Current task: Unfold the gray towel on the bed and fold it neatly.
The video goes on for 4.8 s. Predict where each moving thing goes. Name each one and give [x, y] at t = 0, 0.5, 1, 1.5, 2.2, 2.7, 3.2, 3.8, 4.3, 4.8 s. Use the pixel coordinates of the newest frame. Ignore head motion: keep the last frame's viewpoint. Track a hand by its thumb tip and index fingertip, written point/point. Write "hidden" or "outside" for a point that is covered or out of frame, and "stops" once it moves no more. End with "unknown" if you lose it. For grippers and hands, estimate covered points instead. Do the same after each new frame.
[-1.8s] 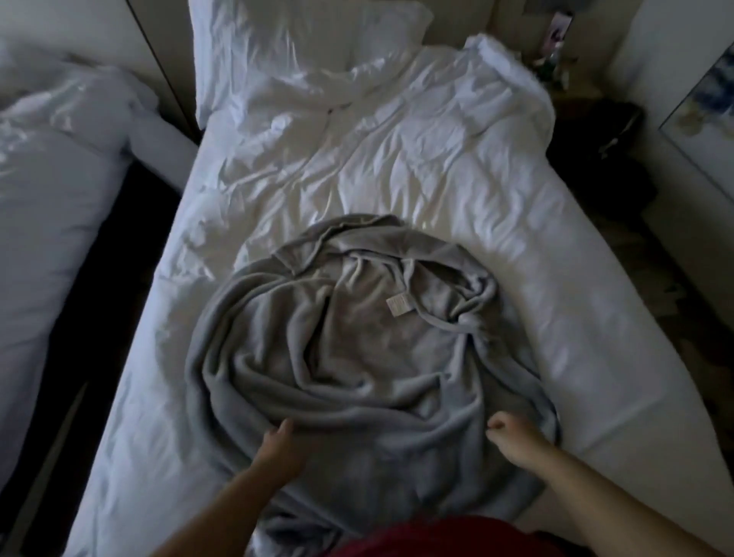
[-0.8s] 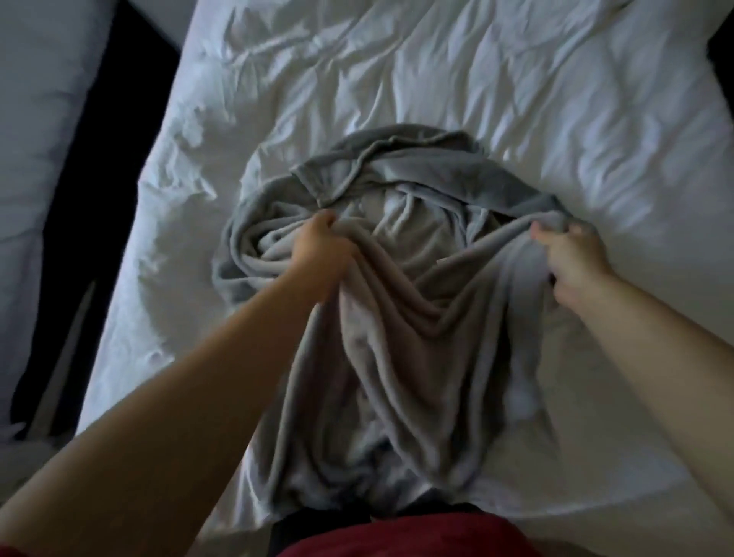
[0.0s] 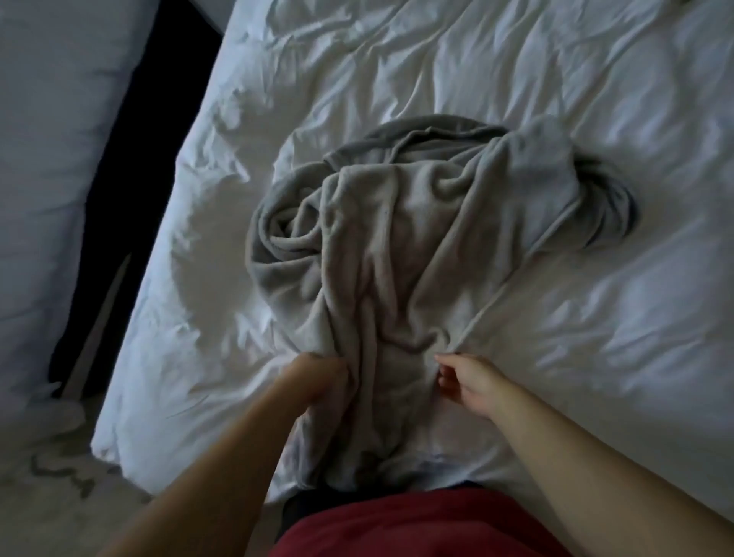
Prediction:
gray towel: [401, 270] [431, 290] [448, 470] outside [439, 466] outside outside outside outside [406, 515]
left hand: [346, 360]/[330, 371] [237, 253]/[326, 257] [370, 438]/[517, 492] outside [321, 446]/[392, 436] [108, 441]/[104, 383] outside [484, 528]/[495, 507] outside [313, 530]/[316, 529]
right hand: [428, 358]/[434, 360] [637, 310]/[613, 266] [617, 510]/[565, 503] outside [572, 526]/[555, 507] outside [548, 509]/[425, 503] outside [507, 503]/[491, 497] [603, 505]/[566, 489]

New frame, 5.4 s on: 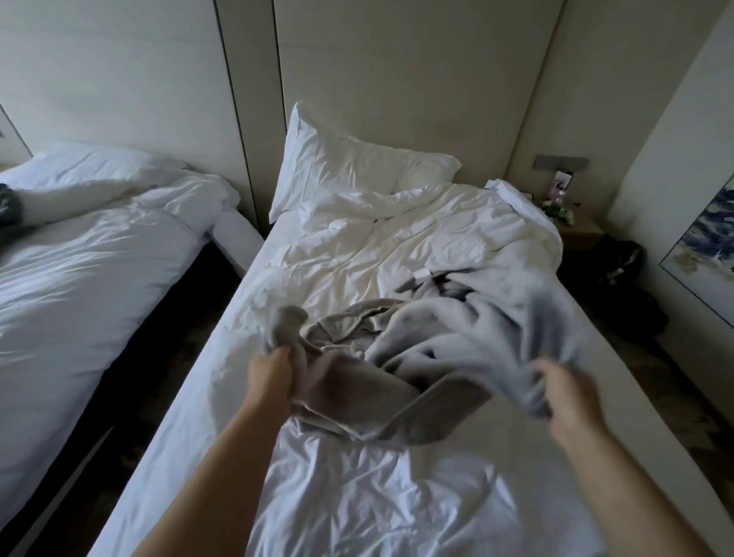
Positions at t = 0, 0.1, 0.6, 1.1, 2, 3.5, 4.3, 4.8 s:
gray towel: [419, 362] [396, 377] [370, 400] [381, 398] [380, 396] [389, 442] outside [425, 161]
left hand: [286, 348]/[290, 344] [306, 393]/[309, 397] [391, 467]/[394, 466] [370, 387]/[370, 406] [307, 404]/[313, 417] [372, 462]/[364, 469] outside unknown
right hand: [529, 369]/[531, 377] [492, 437]/[491, 441] [400, 454]/[398, 482] [476, 351]/[466, 353] [520, 409]/[516, 412] [417, 494]/[424, 502] outside unknown

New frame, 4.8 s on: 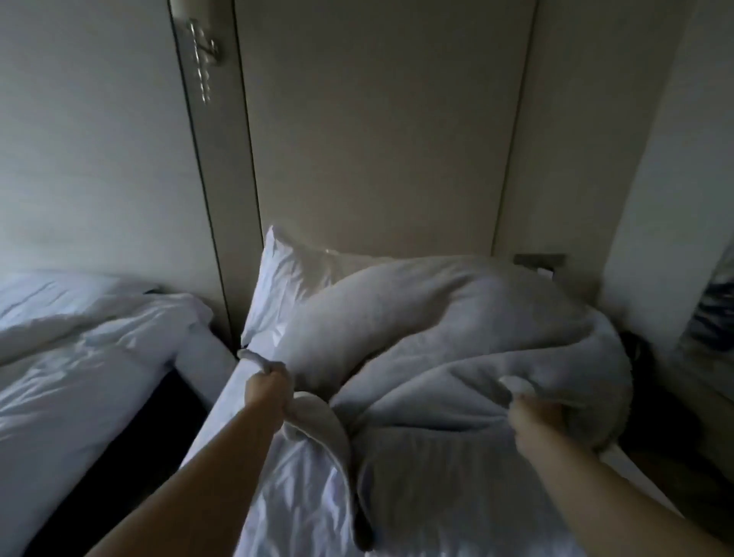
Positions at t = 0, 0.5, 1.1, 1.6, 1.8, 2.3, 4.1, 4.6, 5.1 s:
gray towel: [410, 335] [398, 529] outside outside outside outside outside outside outside

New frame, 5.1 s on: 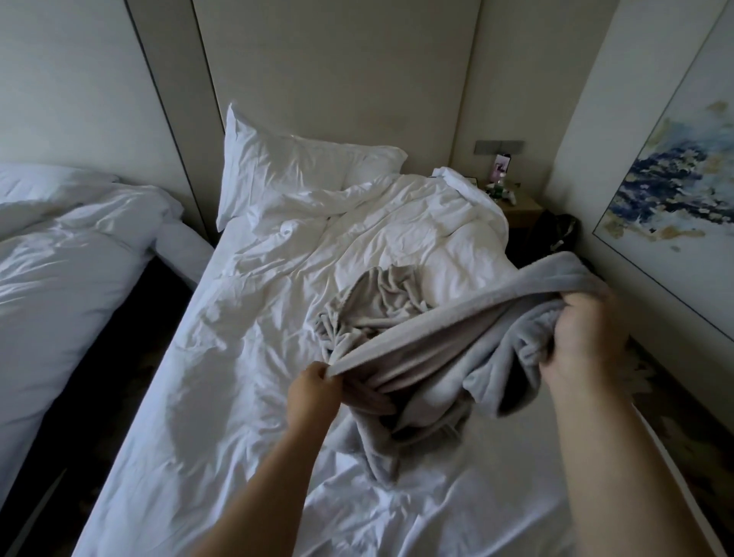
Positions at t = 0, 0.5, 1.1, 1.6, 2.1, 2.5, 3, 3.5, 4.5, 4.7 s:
gray towel: [430, 362] [397, 371] [392, 351] [383, 405] [372, 223] outside [338, 185] [300, 346] [293, 314] [299, 317]
left hand: [331, 375]/[336, 382] [346, 399]/[334, 417] [365, 347]/[361, 335] [370, 431]/[363, 428] [338, 170]/[336, 178] outside [230, 153]/[241, 152] [210, 412]/[206, 414] [232, 294]/[196, 255] [273, 289]/[267, 260]

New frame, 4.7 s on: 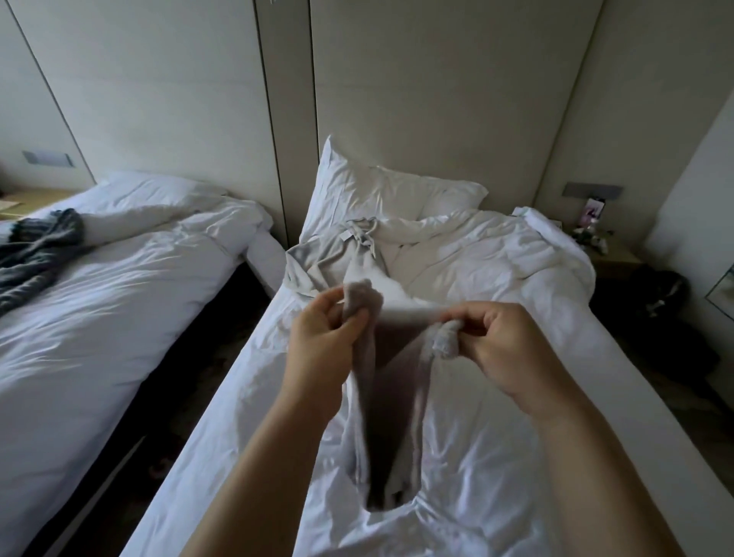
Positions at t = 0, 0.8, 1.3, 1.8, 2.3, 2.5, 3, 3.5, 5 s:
gray towel: [384, 345] [397, 341] [411, 339] [409, 352] [357, 348] [341, 347] [331, 388] [328, 399] [346, 416]
left hand: [364, 315]/[364, 288] [412, 316]/[424, 308] [416, 328]/[436, 315] [425, 322]/[421, 328] [331, 332]/[346, 328] [311, 353]/[325, 350] [172, 488]/[175, 494] outside [243, 549]/outside
right hand: [437, 335]/[425, 320] [418, 323]/[414, 332] [414, 305]/[427, 326] [415, 306]/[416, 314] [374, 459]/[370, 441] [350, 539]/[347, 475] [426, 453]/[428, 447] [485, 433]/[482, 422] [484, 503]/[490, 509]

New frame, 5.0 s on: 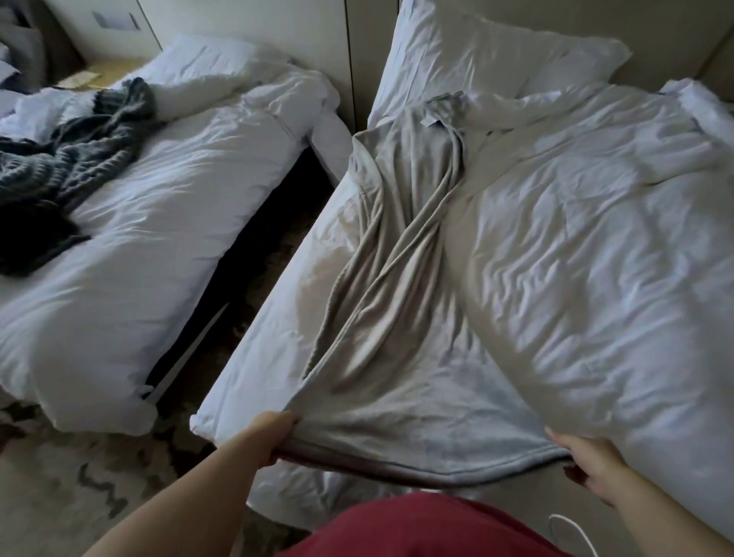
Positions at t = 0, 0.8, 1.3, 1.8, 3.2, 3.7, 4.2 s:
gray towel: [401, 322] hidden outside [487, 359] [448, 362] [541, 184] outside

